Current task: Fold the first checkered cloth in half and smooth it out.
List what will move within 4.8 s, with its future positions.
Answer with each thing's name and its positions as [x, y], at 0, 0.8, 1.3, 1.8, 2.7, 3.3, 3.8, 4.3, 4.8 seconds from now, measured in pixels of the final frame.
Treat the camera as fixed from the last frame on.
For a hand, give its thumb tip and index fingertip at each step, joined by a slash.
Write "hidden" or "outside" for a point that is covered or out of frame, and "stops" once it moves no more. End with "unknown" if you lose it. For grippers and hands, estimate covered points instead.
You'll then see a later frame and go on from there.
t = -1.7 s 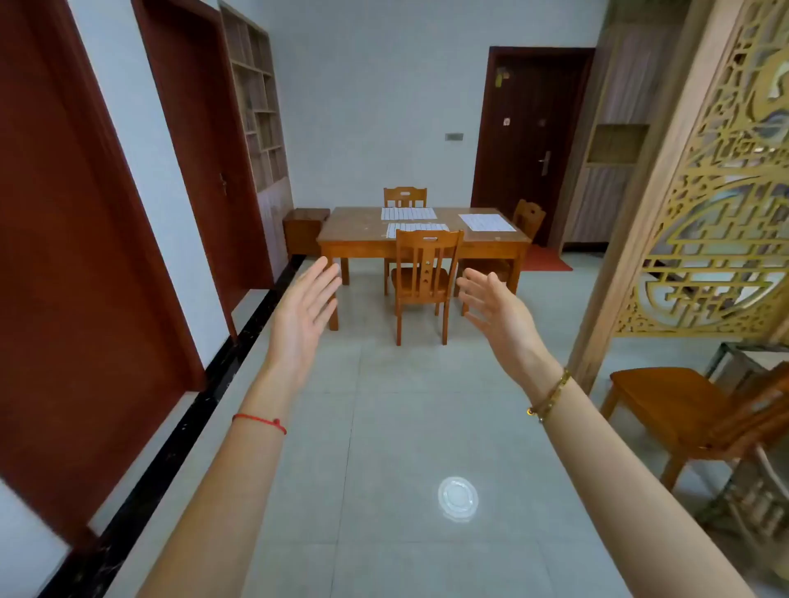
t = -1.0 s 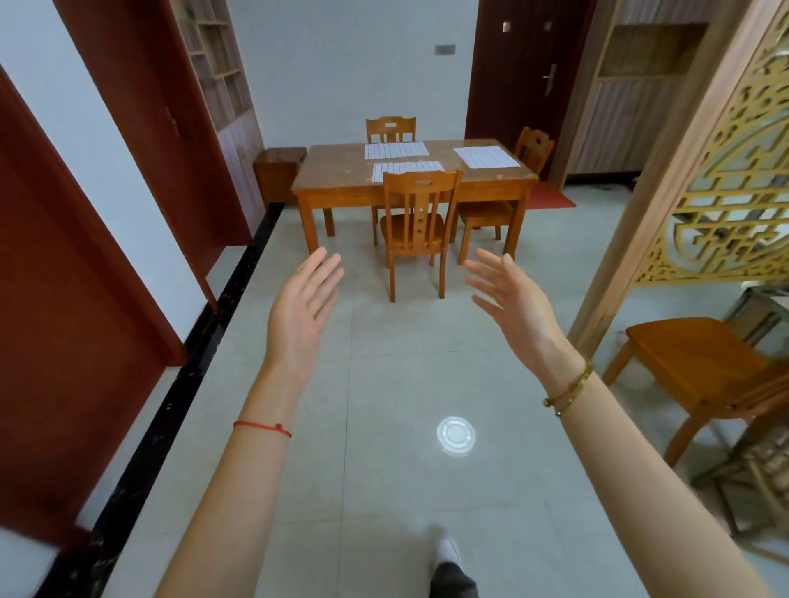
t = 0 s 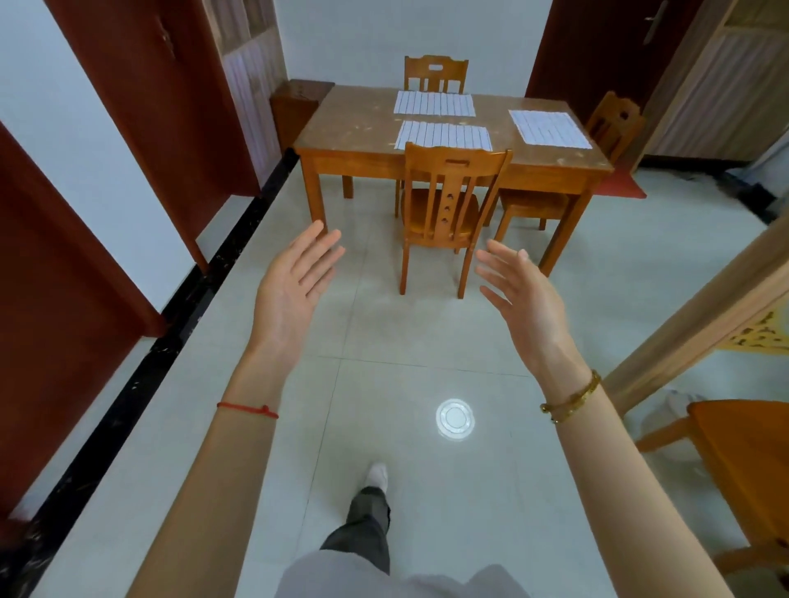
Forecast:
left hand: [299, 241]/[322, 226] [350, 123]/[364, 121] [374, 104]/[385, 104] [403, 76]/[410, 77] [413, 61]/[419, 64] [418, 61]/[424, 65] [426, 68]/[430, 71] [416, 82]/[417, 85] [407, 115]/[405, 113]
right hand: [519, 251]/[486, 244] [475, 136]/[457, 137] [477, 111]/[462, 115] [488, 82]/[475, 87] [478, 71]/[468, 73] [479, 73]/[471, 76] [485, 77]/[478, 79] [470, 84]/[463, 89] [444, 95]/[439, 100]

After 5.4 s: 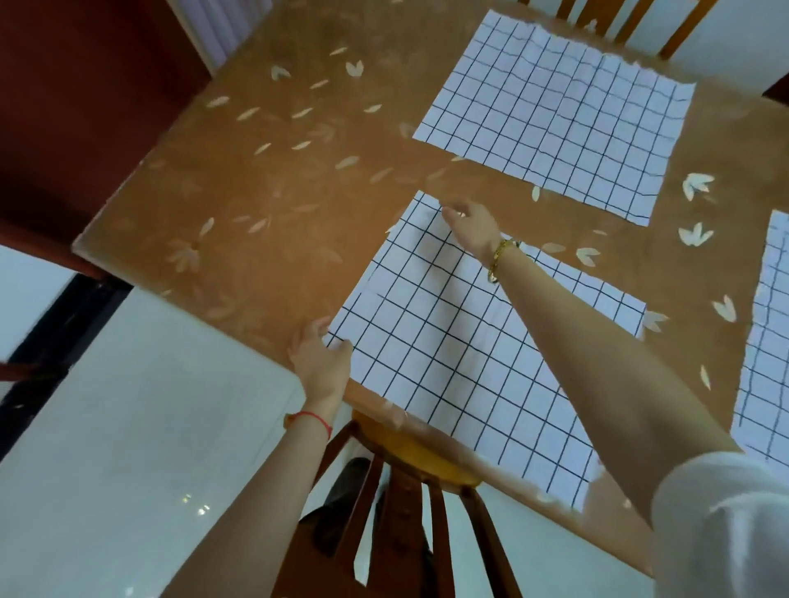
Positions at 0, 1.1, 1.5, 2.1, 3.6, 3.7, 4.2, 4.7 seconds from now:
white checkered cloth: [475, 338] [480, 356] [457, 352] [461, 332] [557, 372] [557, 369] [503, 356] [512, 330]
left hand: [346, 342]/[331, 318] [341, 341]/[334, 342] [320, 316]/[314, 314] [314, 238]/[316, 240] outside outside [450, 166]/[456, 150] [448, 194]/[444, 181]
right hand: [445, 207]/[440, 204] [442, 224]/[439, 213] [472, 220]/[461, 205] [601, 210]/[592, 235] outside outside outside [734, 301]/[704, 299]

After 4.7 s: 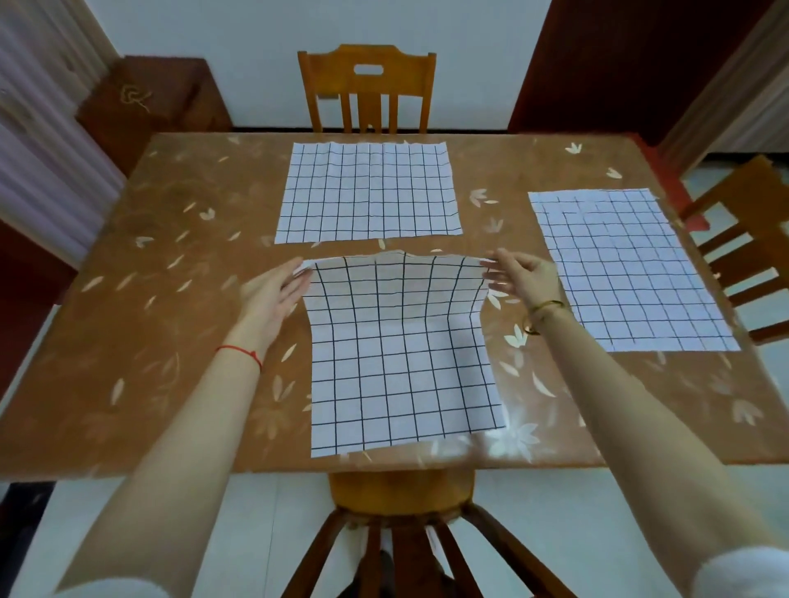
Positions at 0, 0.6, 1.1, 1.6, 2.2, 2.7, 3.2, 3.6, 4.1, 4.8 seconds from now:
white checkered cloth: [401, 339] [405, 353] [406, 369] [406, 371] [409, 381] stops
left hand: [301, 268]/[296, 262] [319, 382]/[322, 372] [320, 424]/[328, 408] [326, 424]/[312, 420] [335, 432]/[326, 434] [327, 376]/[327, 344] [339, 359]/[340, 326] [339, 362]/[336, 329] [340, 360]/[337, 329] [338, 331]/[336, 316]
right hand: [496, 253]/[488, 260] [493, 370]/[508, 358] [495, 409]/[504, 401] [497, 409]/[505, 421] [498, 428]/[505, 434] [430, 353]/[430, 340] [368, 346]/[366, 323] [364, 347]/[364, 324] [467, 345]/[473, 325] [425, 352]/[417, 329]

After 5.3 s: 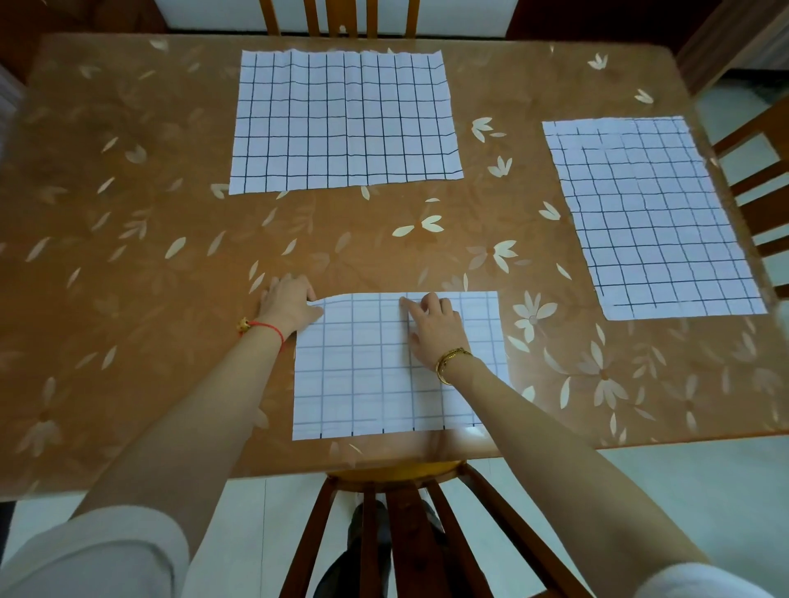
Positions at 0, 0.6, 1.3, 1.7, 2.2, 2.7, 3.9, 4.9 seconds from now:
white checkered cloth: [402, 364] [413, 366] [466, 360] [450, 367] [451, 356] [450, 356] [447, 363] [404, 374]
left hand: [319, 308]/[312, 301] [359, 311]/[359, 313] [471, 302]/[462, 302] [409, 323]/[403, 305] [414, 317]/[383, 290] [388, 296]/[393, 294] [387, 315]/[376, 283] [353, 337]/[362, 313]
right hand: [418, 332]/[407, 298] [415, 332]/[407, 295] [515, 312]/[494, 328] [496, 334]/[496, 336] [493, 310]/[492, 314] [492, 310]/[494, 318] [480, 309]/[484, 313] [461, 316]/[459, 308]

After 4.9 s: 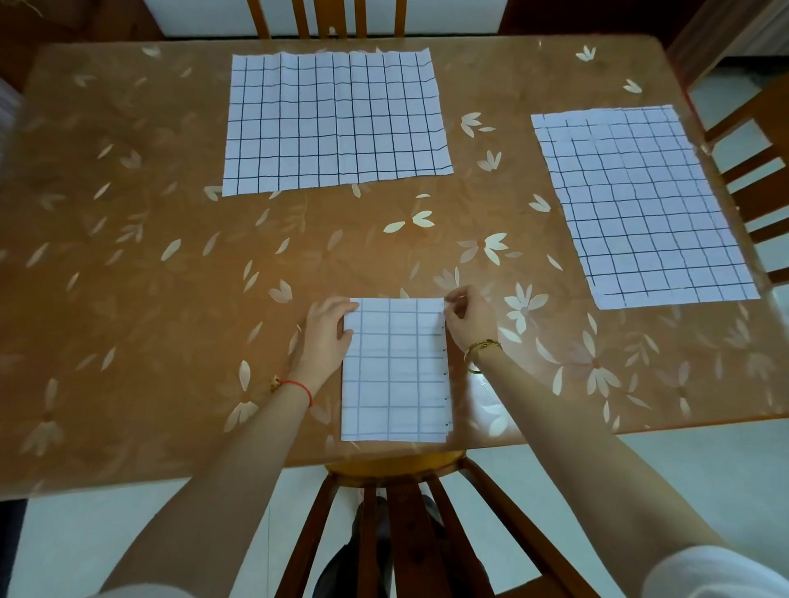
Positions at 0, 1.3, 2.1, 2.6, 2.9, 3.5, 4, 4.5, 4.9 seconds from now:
white checkered cloth: [397, 367] [398, 365] [398, 365] [398, 365] [397, 365] [397, 368] [400, 349] [395, 367] [395, 370]
left hand: [346, 332]/[355, 308] [346, 373]/[345, 343] [347, 444]/[351, 432] [350, 338]/[347, 312] [348, 333]/[345, 297] [350, 336]/[345, 292] [355, 342]/[353, 332] [319, 359]/[336, 340] [343, 365]/[344, 349]
right hand: [452, 309]/[450, 301] [370, 329]/[360, 304] [384, 326]/[378, 296] [440, 318]/[452, 297] [434, 320]/[450, 286] [440, 317]/[441, 313] [434, 296]/[431, 291] [446, 354]/[437, 349] [461, 379]/[438, 375]

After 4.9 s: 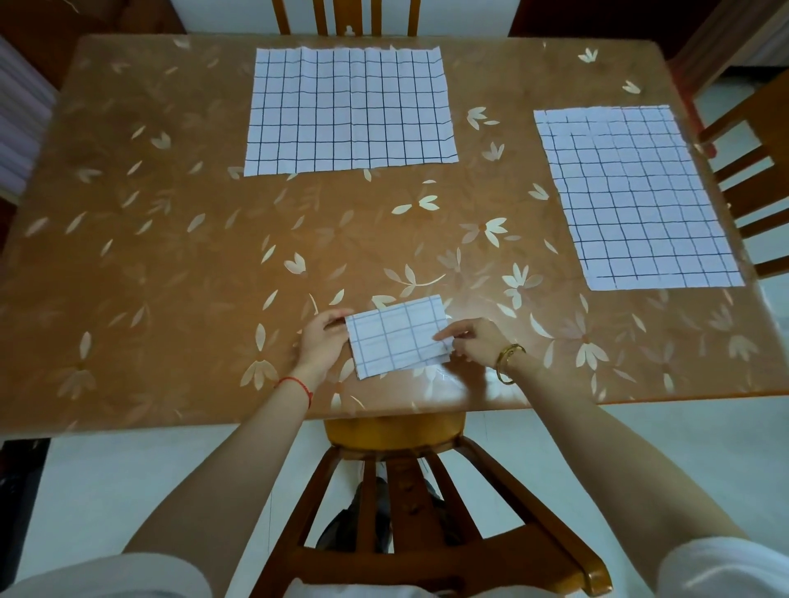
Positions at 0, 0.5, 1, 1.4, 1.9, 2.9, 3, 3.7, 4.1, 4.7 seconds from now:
left hand: [351, 329]/[352, 315] [355, 348]/[350, 317] [352, 347]/[352, 313] [352, 343]/[355, 311] [353, 348]/[355, 313] [341, 378]/[350, 362] [337, 391]/[349, 375] [344, 374]/[358, 347] [351, 364]/[359, 350] [350, 319]/[356, 306]
right hand: [458, 346]/[438, 341] [448, 329]/[454, 326] [446, 311]/[448, 307] [378, 336]/[371, 308] [436, 330]/[436, 304] [376, 337]/[369, 312] [375, 337]/[369, 312] [386, 394]/[384, 357] [455, 380]/[467, 345] [443, 346]/[438, 325]

